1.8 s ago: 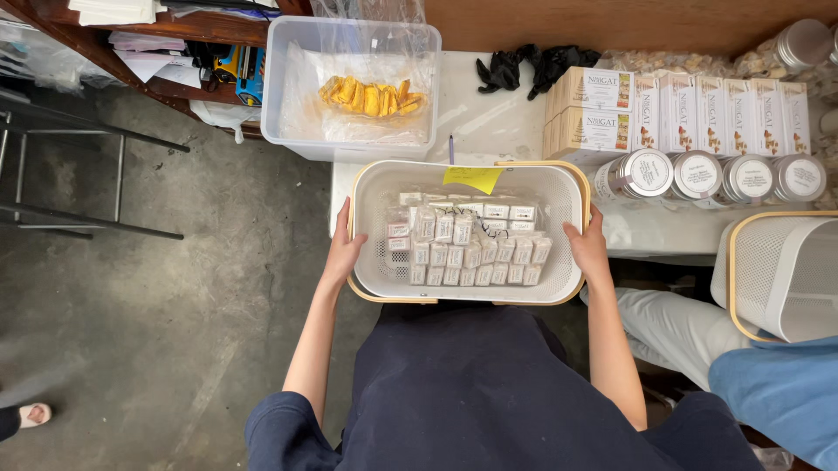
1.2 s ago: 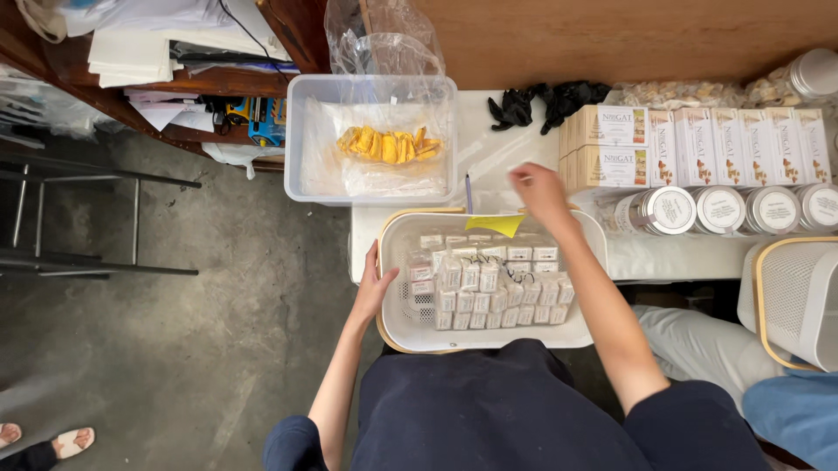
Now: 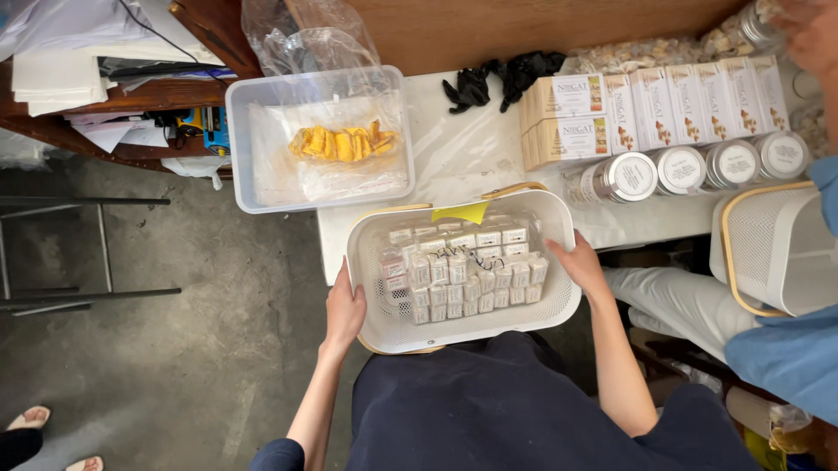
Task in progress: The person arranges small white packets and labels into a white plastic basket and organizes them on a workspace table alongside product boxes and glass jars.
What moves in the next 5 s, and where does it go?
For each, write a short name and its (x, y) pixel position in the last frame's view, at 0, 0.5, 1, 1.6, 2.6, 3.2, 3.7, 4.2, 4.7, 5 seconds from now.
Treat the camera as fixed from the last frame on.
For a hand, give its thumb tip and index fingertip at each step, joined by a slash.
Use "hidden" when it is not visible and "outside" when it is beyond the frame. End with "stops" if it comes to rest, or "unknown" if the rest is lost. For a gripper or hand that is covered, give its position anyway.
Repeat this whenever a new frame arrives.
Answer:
white plastic basket with tan handles: (462, 271) (504, 284) (517, 224) (514, 172) (501, 162) (497, 149) (498, 140) (496, 135) (499, 136) (505, 142)
clear bag of small white packets: (474, 285) (506, 302) (503, 250) (486, 189) (480, 180) (477, 167) (476, 159) (473, 155) (477, 153) (480, 160)
yellow sticky note: (461, 212) (545, 241) (589, 201) (581, 151) (571, 153) (568, 145) stops
purple pen: (483, 222) (525, 287) (569, 354) (540, 319) hidden (587, 186) (587, 175) hidden hidden hidden
left hand: (357, 289)/(345, 255) (399, 267)/(408, 229) (459, 133)/(476, 117) (469, 70)/(497, 65) (459, 229)/(427, 198) (442, 206)/(435, 177) (440, 192)/(433, 164) (449, 218)/(434, 188) (454, 218)/(434, 193) (458, 222)/(434, 193)
right hand: (540, 240)/(558, 235) (591, 292)/(592, 293) (572, 307)/(574, 304) (546, 262)/(552, 259) (570, 181)/(581, 175) (572, 174)/(577, 182) (569, 163)/(576, 166) (569, 214)/(567, 205) (562, 205)/(559, 199) (602, 216)/(598, 203)

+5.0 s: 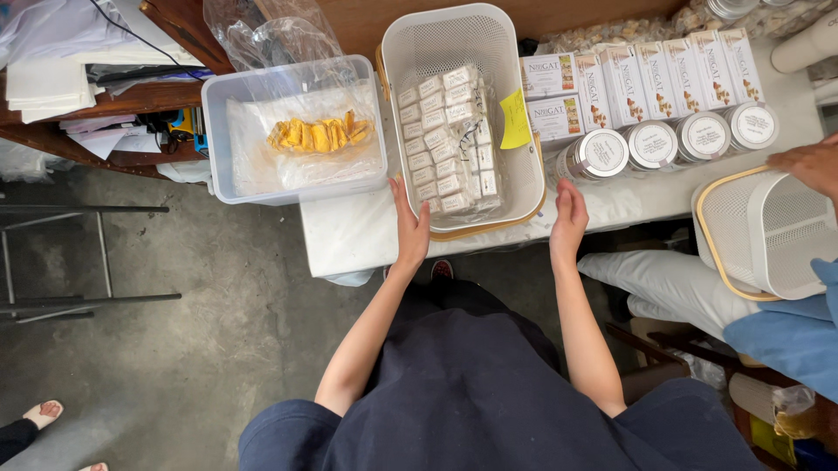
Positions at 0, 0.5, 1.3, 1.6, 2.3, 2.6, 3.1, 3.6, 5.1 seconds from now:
clear bag of small white packets: (443, 141) (443, 141) (436, 126) (439, 125) (461, 137) (468, 151) (470, 158) (437, 191) (432, 207)
left hand: (424, 204)/(399, 176) (421, 212)/(402, 171) (445, 172)/(455, 144) (444, 165)/(451, 132) (420, 144)/(413, 109) (432, 136)/(392, 78) (432, 126)/(408, 112) (375, 168)/(367, 175) (427, 188)/(433, 182)
right hand: (567, 192)/(564, 180) (541, 164)/(530, 153) (455, 139)/(465, 131) (447, 140)/(460, 132) (476, 144)/(487, 111) (488, 159)/(485, 129) (507, 152)/(493, 125) (446, 156)/(437, 149) (446, 173)/(446, 172)

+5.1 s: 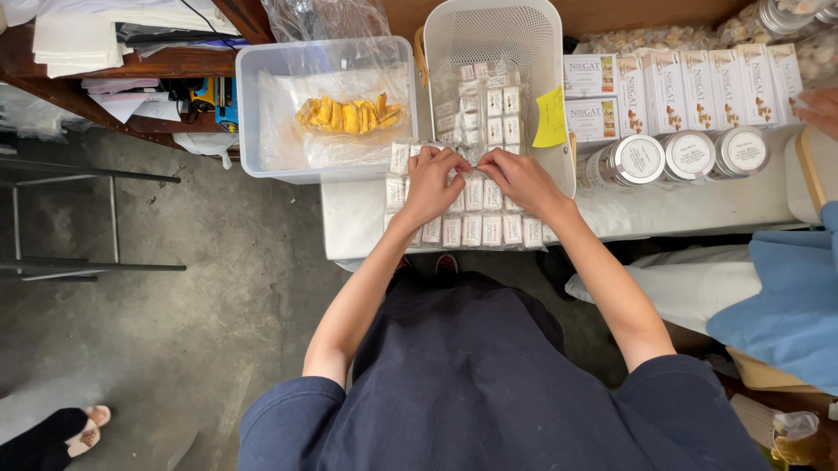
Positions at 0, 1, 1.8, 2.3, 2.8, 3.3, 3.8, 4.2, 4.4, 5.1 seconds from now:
left hand: (460, 181)/(467, 176) (452, 182)/(467, 179) (457, 187)/(460, 179) (466, 193)/(462, 182) (471, 184)/(464, 181) (467, 184)/(462, 182) (458, 184)/(461, 182) (460, 183)/(462, 182) (465, 181)/(462, 181) (486, 179)/(475, 172)
right hand: (482, 167)/(482, 166) (476, 175)/(478, 175) (472, 174)/(474, 172) (473, 170)/(478, 175) (474, 175)/(472, 175) (472, 171)/(473, 172) (468, 179)/(467, 178) (471, 177)/(472, 176) (478, 175)/(477, 170) (551, 133)/(537, 142)

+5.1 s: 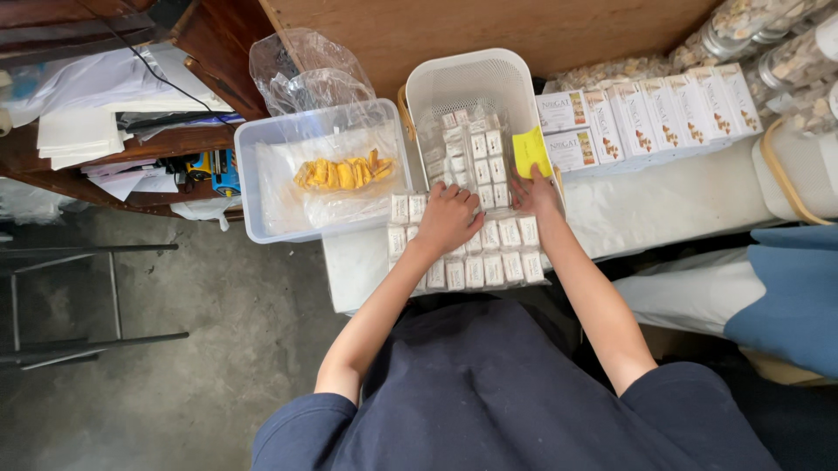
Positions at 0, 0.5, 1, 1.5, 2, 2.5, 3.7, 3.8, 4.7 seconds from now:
yellow sticky note: (530, 152) (482, 113) (459, 65) (460, 64) (465, 55) (461, 61) (465, 55) (465, 58) (465, 62)
left hand: (483, 214)/(471, 209) (465, 140)/(469, 137) (453, 88)/(439, 70) (454, 84)/(449, 51) (450, 79)/(449, 40) (464, 91)/(456, 60) (452, 86)/(450, 46) stops
right hand: (535, 162)/(523, 171) (495, 105)/(492, 102) (466, 59)/(469, 66) (464, 55)/(469, 68) (471, 42)/(469, 54) (467, 50)/(476, 65) (477, 40)/(470, 39) (478, 40)/(470, 36) (482, 41)/(479, 41)

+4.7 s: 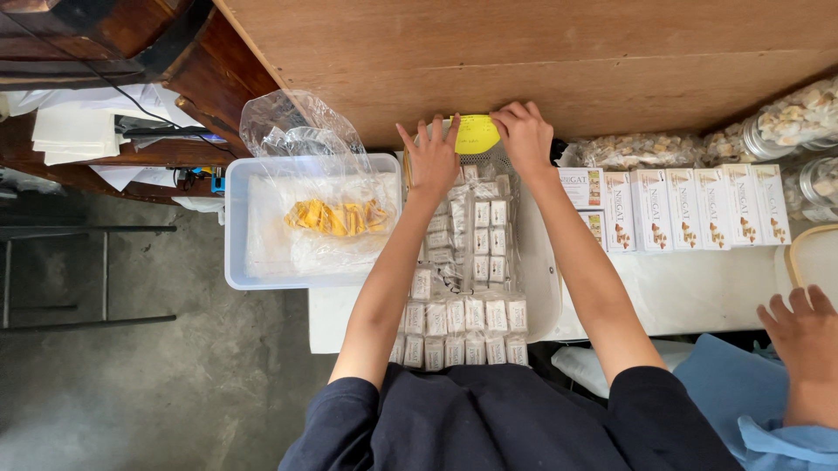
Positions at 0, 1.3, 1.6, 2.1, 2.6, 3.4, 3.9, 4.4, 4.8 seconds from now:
clear bag of small white packets: (454, 321) (454, 321) (454, 321) (451, 322) (446, 305) (486, 249) (488, 249) (484, 246) (481, 247)
left hand: (454, 155)/(456, 118) (446, 139)/(445, 111) (443, 146)/(443, 121) (378, 318)/(375, 301) (390, 318)/(368, 298) (460, 244)/(435, 221) (467, 241)/(442, 216) (511, 275)/(511, 264) (501, 259)/(499, 259)
right hand: (495, 119)/(492, 118) (507, 116)/(510, 108) (512, 116)/(511, 112) (514, 241)/(512, 234) (495, 302)/(495, 288) (525, 283)/(535, 268) (514, 261)/(515, 239) (521, 265)/(522, 244) (527, 268)/(515, 269)

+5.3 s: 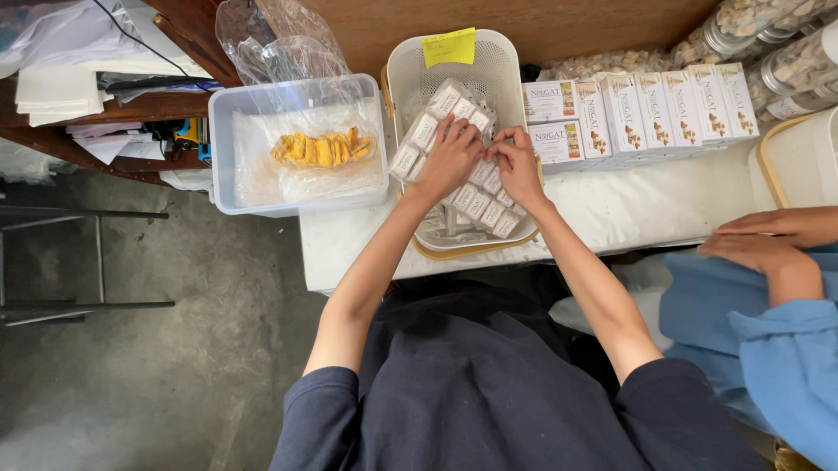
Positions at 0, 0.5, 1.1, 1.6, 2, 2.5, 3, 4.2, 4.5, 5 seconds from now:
left hand: (482, 153)/(477, 151) (478, 165)/(473, 162) (482, 167)/(473, 156) (486, 171)/(481, 156) (487, 176)/(479, 156) (475, 161)/(475, 158) (477, 156)/(471, 155) (477, 159)/(472, 157) (477, 156)/(478, 138) (451, 122)/(435, 112)
right hand: (498, 150)/(491, 160) (498, 153)/(487, 160) (495, 151)/(487, 160) (493, 157)/(492, 161) (492, 157)/(492, 160) (489, 160)/(488, 159) (486, 168)/(485, 158) (500, 147)/(510, 136) (514, 144)/(515, 131) (492, 177)/(506, 136)

